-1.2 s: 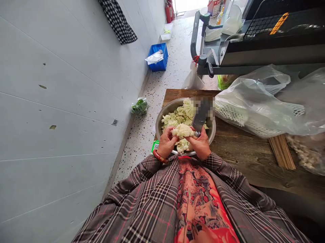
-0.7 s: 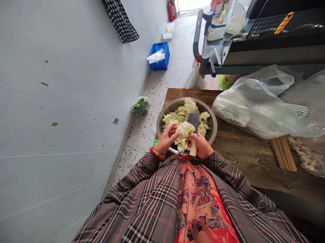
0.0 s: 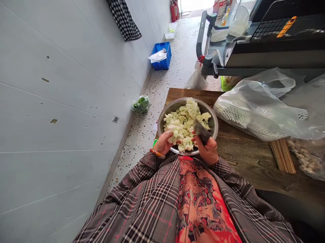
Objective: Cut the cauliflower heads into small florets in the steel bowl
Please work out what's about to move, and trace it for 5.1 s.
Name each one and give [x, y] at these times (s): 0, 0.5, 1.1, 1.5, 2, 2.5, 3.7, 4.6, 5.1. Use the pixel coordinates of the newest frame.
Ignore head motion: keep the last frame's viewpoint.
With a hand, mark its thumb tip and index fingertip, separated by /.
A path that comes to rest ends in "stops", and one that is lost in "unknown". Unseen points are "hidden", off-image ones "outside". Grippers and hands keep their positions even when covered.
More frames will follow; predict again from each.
cleaver knife: [202, 132] [185, 141] [181, 143] [183, 142] [187, 133] [187, 137] [179, 145] [179, 140] [185, 136]
cauliflower piece: [175, 134] [174, 133] [176, 134] [177, 135] [178, 136] [176, 137] hidden [175, 139] [177, 141]
left hand: [174, 133]/[176, 132] [177, 135]/[178, 131] [179, 139]/[179, 134] [181, 141]/[181, 134] [179, 139]/[180, 133] [176, 139]/[177, 133] unknown
right hand: [196, 139]/[193, 131] [186, 146]/[179, 136] [186, 149]/[179, 137] [185, 147]/[179, 138] [188, 141]/[184, 140] [186, 143]/[181, 139] [186, 149]/[177, 139] [182, 148]/[178, 144] [186, 142]/[184, 143]

